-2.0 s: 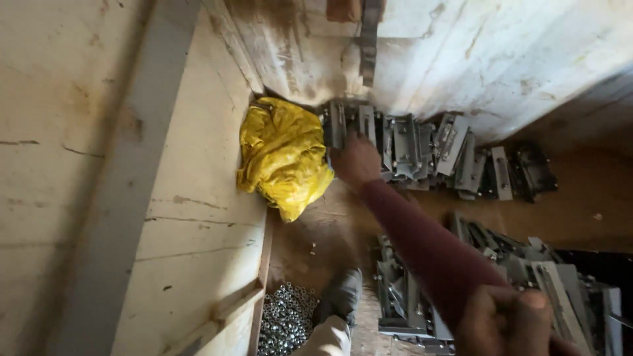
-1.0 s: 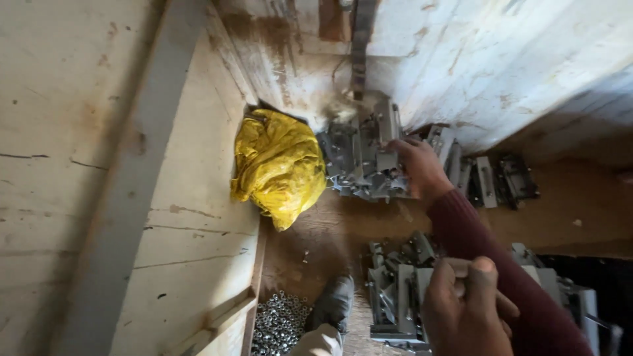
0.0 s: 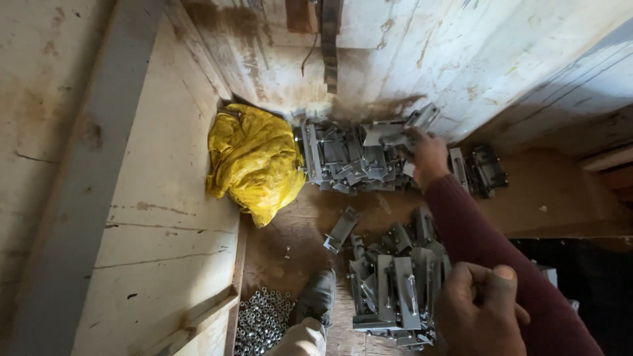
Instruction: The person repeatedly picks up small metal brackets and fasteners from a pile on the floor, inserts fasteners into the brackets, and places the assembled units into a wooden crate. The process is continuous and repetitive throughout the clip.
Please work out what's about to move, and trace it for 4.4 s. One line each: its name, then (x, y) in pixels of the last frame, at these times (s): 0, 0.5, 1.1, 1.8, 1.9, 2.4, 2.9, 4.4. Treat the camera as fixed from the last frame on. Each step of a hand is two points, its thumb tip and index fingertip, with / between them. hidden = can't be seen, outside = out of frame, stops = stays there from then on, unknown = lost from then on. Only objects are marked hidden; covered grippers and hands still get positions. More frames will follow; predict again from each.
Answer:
grey metal bracket with bolts: (422, 121) (447, 150) (537, 272) (554, 328) (557, 333) (550, 337) (545, 340) (507, 316)
left hand: (503, 269)/(509, 293) (472, 248)/(473, 255) (613, 303)/(533, 273) (617, 323)/(591, 297) (628, 325)/(592, 296) outside/(570, 290) outside/(549, 283) (531, 278)/(528, 286)
right hand: (406, 128)/(407, 126) (442, 176)/(438, 144) (518, 328)/(508, 315) (611, 333)/(613, 308) (594, 325)/(585, 324) (609, 334)/(600, 344) (609, 336)/(596, 335) outside

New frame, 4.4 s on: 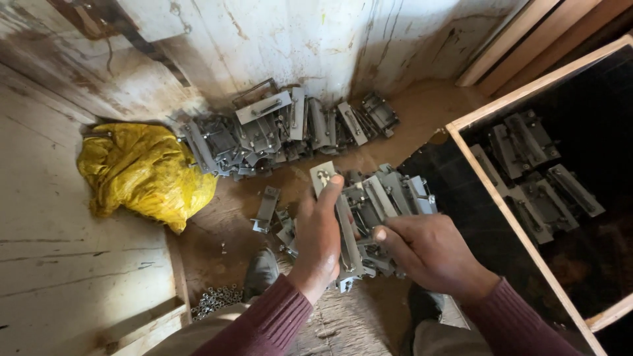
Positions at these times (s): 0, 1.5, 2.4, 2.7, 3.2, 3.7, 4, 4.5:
grey metal bracket with bolts: (338, 220) (337, 220) (335, 219) (337, 220) (357, 229) (364, 246) stops
left hand: (333, 181)/(342, 188) (328, 180)/(341, 185) (325, 179)/(338, 190) (329, 179)/(342, 189) (340, 184)/(382, 220) (371, 195)/(391, 216) (374, 202)/(385, 212) (374, 206)/(390, 215)
right hand: (377, 231)/(402, 255) (369, 249)/(375, 231) (371, 243)/(400, 251) (372, 243)/(396, 250) (388, 200)/(389, 180) (381, 204)/(379, 204) (381, 216)/(387, 198) (381, 213)/(381, 212)

